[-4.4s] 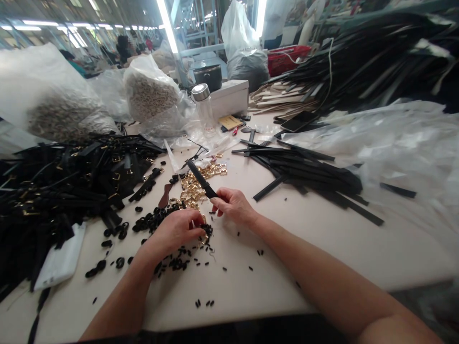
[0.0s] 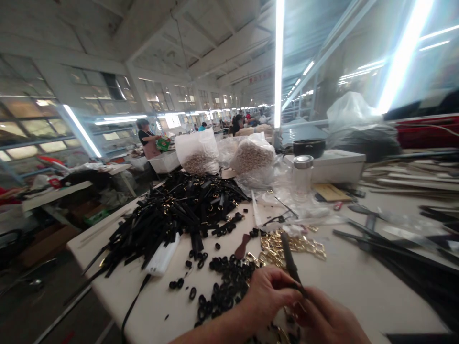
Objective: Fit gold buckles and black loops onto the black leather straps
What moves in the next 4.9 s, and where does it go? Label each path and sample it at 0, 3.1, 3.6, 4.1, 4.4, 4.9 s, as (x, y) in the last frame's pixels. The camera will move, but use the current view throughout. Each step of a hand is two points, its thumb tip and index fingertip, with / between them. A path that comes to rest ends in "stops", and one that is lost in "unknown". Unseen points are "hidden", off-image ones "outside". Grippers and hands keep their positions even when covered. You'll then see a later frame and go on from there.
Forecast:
black leather strap: hidden hidden hidden outside (373, 307) (295, 296)
left hand: (302, 297)/(298, 288) (177, 205)/(182, 204) (265, 262)/(266, 248) (269, 271)/(273, 258) (273, 273)/(273, 259) (275, 274)/(273, 264)
right hand: (296, 294)/(292, 302) (334, 273)/(323, 267) unknown

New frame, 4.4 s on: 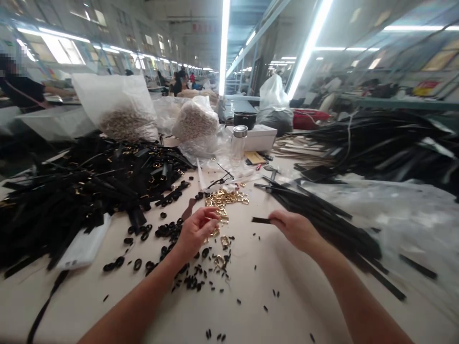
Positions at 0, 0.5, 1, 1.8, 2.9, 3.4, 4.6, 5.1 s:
black leather strap: (270, 222) (230, 231) (229, 232) (231, 229) (254, 237) stops
small black loop: hidden hidden hidden hidden (147, 227) (160, 225) (225, 226) (227, 228)
left hand: (215, 221)/(216, 211) (217, 221)/(215, 215) (222, 228)/(222, 222) (218, 223)/(214, 229) (161, 232)/(158, 229) (166, 226)/(165, 224) (226, 225)/(220, 221) (226, 227)/(223, 222)
right hand: (271, 219)/(268, 223) (224, 235)/(225, 228) (226, 233)/(228, 236) (228, 231)/(228, 228) (231, 230)/(233, 234) stops

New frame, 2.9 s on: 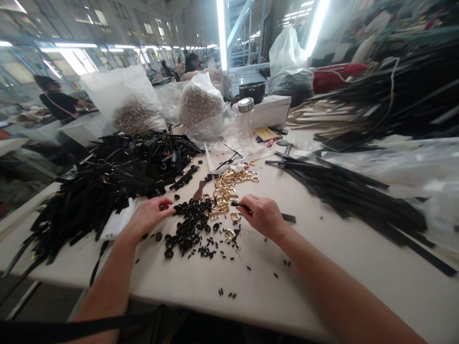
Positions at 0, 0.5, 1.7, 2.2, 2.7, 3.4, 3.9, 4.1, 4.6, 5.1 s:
black leather strap: (264, 211) (263, 213) (261, 212) (260, 210) (261, 215) (247, 202) (249, 205) (248, 204) (240, 208) (237, 210)
gold buckle: (235, 218) (235, 218) (235, 218) (235, 218) (235, 218) (235, 218) (229, 231) (230, 230) (218, 199) (220, 204)
small black loop: (163, 206) (175, 205) (232, 201) (234, 204) hidden hidden hidden hidden hidden hidden
left hand: (175, 210)/(174, 208) (180, 205)/(180, 205) (233, 200)/(228, 197) (234, 202)/(231, 199) (241, 210)/(235, 208) (223, 222)/(220, 220) (232, 237)/(233, 239) (235, 230)/(233, 228) (223, 198)/(217, 195) (224, 200)/(220, 198)
right hand: (239, 206)/(242, 209) (238, 208)/(240, 211) (238, 204)/(241, 207) (236, 205)/(241, 209) (239, 200)/(236, 190) (242, 201)/(241, 202) (241, 203)/(238, 203) (241, 203)/(237, 199) (235, 209)/(229, 207) (235, 210)/(231, 209)

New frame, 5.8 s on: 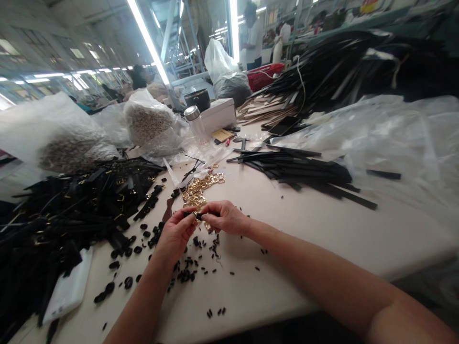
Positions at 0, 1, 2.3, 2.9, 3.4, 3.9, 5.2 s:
black leather strap: (207, 216) (217, 219) (203, 217) (202, 217) (201, 222) (199, 209) (186, 196)
gold buckle: (196, 215) (200, 219) (199, 216) (201, 217) (200, 221) (197, 213) (202, 208)
left hand: (195, 215)/(193, 210) (198, 219)/(194, 218) (196, 218)/(195, 217) (194, 218)/(194, 212) (197, 225)/(197, 219) (194, 217)/(193, 216) (184, 225)/(183, 226)
right hand: (200, 219)/(200, 219) (203, 224)/(205, 229) (201, 221)/(203, 229) (202, 218)/(207, 226) (203, 215)/(214, 222) (197, 223)/(198, 219) (204, 211)/(208, 217)

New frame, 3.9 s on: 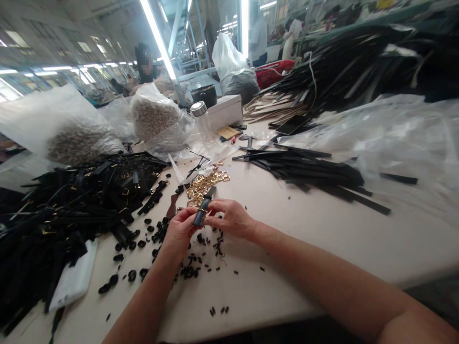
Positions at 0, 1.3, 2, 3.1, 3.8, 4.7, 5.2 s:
black leather strap: (204, 206) (192, 192) (194, 192) (203, 223) (193, 199) (184, 205) (183, 204)
small black loop: hidden (179, 220) (199, 207) (203, 226) (208, 214) (199, 210) (201, 209)
left hand: (200, 214)/(198, 213) (188, 221)/(187, 223) (199, 210)/(195, 213) (202, 224)/(201, 222) (206, 218)/(204, 213) (196, 208)/(195, 206) (204, 211)/(204, 207)
right hand: (203, 220)/(203, 216) (210, 208)/(213, 214) (206, 210)/(210, 217) (208, 226)/(212, 232) (209, 217)/(205, 223) (208, 214)/(207, 219) (206, 213)/(208, 221)

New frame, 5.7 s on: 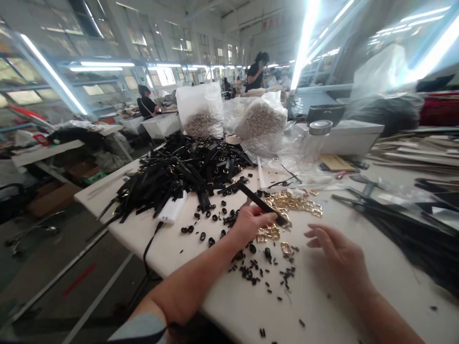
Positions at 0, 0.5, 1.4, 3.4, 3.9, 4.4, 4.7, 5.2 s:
bunch of black leather straps: (409, 234) (409, 234) outside outside stops
left hand: (281, 216)/(276, 213) (206, 175)/(210, 177) (235, 187)/(234, 182) unknown
right hand: (315, 230)/(310, 227) (394, 232)/(382, 222) outside unknown

